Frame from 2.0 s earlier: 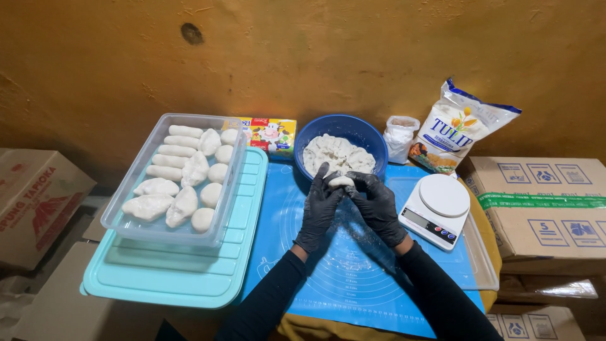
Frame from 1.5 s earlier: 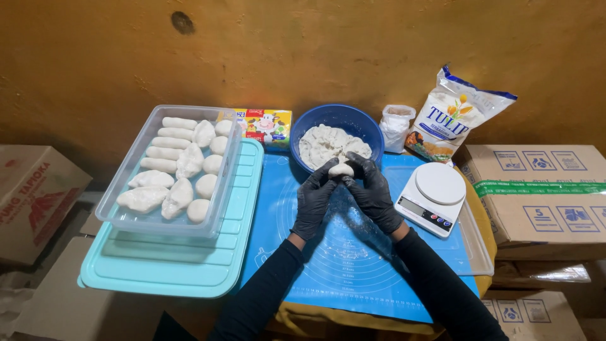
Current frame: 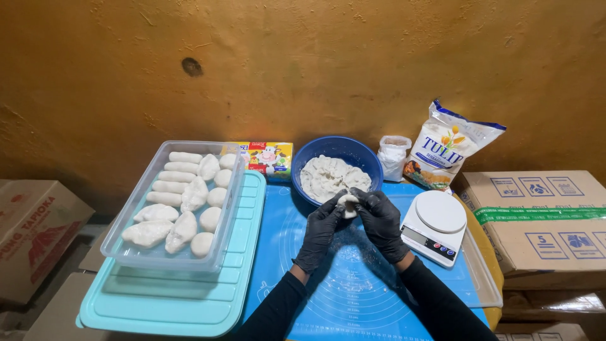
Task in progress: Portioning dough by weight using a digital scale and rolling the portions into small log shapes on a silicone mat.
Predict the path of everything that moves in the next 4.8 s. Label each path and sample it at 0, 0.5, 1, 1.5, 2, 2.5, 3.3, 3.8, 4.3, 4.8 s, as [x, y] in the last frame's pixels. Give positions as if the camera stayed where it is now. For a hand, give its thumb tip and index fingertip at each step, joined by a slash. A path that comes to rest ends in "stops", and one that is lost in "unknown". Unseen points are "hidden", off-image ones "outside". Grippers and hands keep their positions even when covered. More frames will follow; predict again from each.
small white dough piece: [348, 203] [340, 202] [344, 204] [376, 216] [321, 225] [323, 222] [377, 214] [348, 257] [337, 261] hidden
left hand: [345, 204]/[343, 192] [338, 197]/[337, 192] [345, 203]/[345, 196] [348, 205]/[362, 201] [319, 195]/[328, 190] [313, 195]/[325, 210] [336, 212]/[349, 205] [318, 261]/[324, 237] [338, 278]/[337, 251] [343, 263]/[342, 239]
right hand: [356, 200]/[358, 188] [343, 206]/[342, 194] [350, 209]/[348, 192] [374, 208]/[369, 213] [318, 256]/[316, 204] [344, 221]/[342, 194] [380, 196]/[369, 196] [348, 264]/[348, 246] [341, 285]/[339, 251] [347, 268]/[338, 243]

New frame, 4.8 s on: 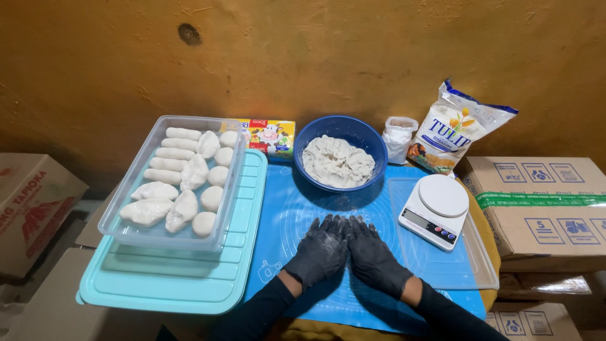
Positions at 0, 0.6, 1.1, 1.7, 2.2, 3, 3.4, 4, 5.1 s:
left hand: [347, 244]/[347, 221] [352, 263]/[347, 239] [350, 252]/[345, 225] [353, 234]/[346, 212] [353, 260]/[351, 233] [350, 243]/[347, 221] [349, 259]/[348, 239] [347, 244]/[342, 222] [346, 227]/[339, 206]
right hand: [351, 249]/[343, 225] [355, 271]/[345, 246] [350, 255]/[346, 226] [348, 241]/[343, 214] [353, 261]/[348, 234] [356, 246]/[346, 221] [361, 268]/[347, 245] [365, 245]/[354, 223] [344, 240]/[342, 212]

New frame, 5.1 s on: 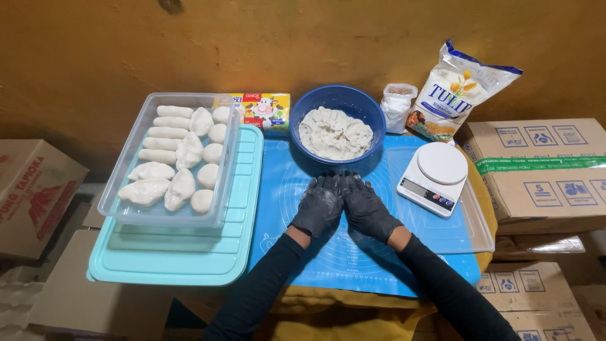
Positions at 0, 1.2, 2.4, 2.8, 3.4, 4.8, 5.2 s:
left hand: [344, 198]/[337, 178] [343, 234]/[333, 199] unknown
right hand: [343, 211]/[340, 183] [346, 223]/[338, 197] [299, 284]/[310, 287] [303, 285]/[306, 283] [306, 288]/[308, 287] [371, 250]/[372, 221] [427, 159]/[425, 151]

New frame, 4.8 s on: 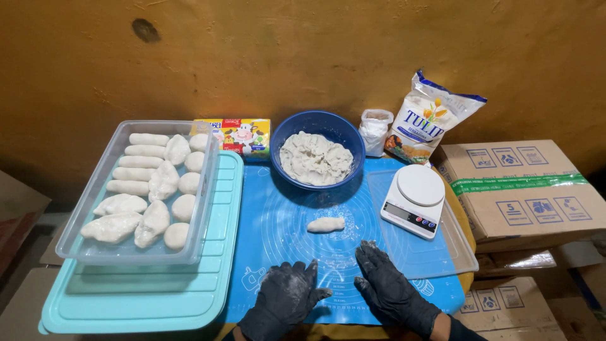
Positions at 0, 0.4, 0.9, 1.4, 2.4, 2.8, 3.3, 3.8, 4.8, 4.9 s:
left hand: [330, 292]/[315, 261] [374, 233]/[365, 214] [375, 222]/[369, 209] [375, 218]/[370, 206] [372, 215]/[370, 201] [363, 205]/[355, 190] [360, 203]/[347, 200] [307, 188]/[293, 188] [271, 161]/[253, 162] [283, 168]/[266, 163]
right hand: [357, 279]/[356, 249] [407, 184]/[405, 177] [396, 149]/[400, 152] [389, 148]/[395, 152] [384, 148]/[390, 152] [348, 145]/[357, 161] [352, 152]/[357, 151] [351, 156]/[357, 156] [365, 158]/[375, 156] [372, 170]/[379, 157]

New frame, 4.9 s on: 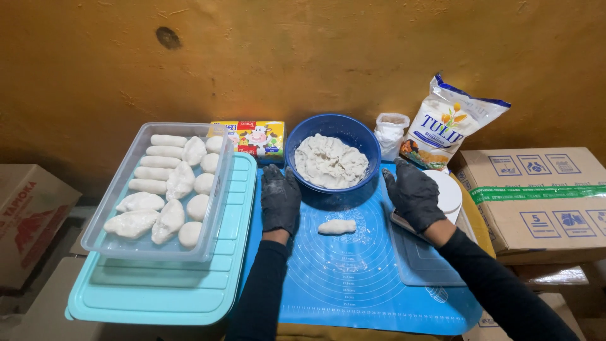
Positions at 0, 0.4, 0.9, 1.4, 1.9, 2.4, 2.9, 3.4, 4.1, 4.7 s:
small white dough piece: [336, 226] [336, 230] [330, 232] [328, 229] [333, 231] [331, 240] hidden hidden [326, 231] [322, 231]
left hand: [294, 173]/[278, 167] [341, 240]/[335, 217] [330, 245]/[325, 217] [320, 239]/[313, 217] [322, 231]/[319, 210] [326, 241]/[329, 224] [340, 248]/[326, 219] [343, 245]/[330, 215] [318, 234]/[323, 215] [305, 234]/[312, 216]
right hand: [384, 177]/[392, 164] [337, 240]/[336, 228] [340, 245]/[338, 221] [345, 236]/[342, 223] [342, 238]/[339, 222] [338, 245]/[337, 226] [329, 255]/[328, 226] [326, 253]/[327, 223] [337, 249]/[329, 223] [326, 236]/[322, 220]

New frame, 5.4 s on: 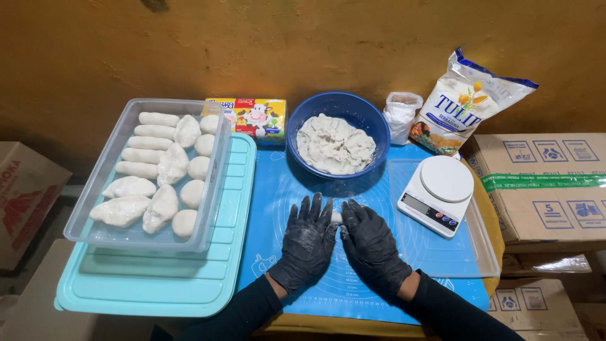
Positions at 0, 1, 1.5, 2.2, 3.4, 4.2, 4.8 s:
left hand: [334, 227]/[332, 202] [321, 216]/[314, 192] [334, 218]/[319, 191] [331, 227]/[326, 204] [339, 243]/[335, 221] [342, 221]/[332, 192] [301, 218]/[315, 206]
right hand: [343, 229]/[342, 207] [355, 224]/[354, 198] [343, 224]/[340, 210] [330, 227]/[331, 204] [345, 232]/[339, 217] [335, 224]/[330, 201] [355, 226]/[353, 194]

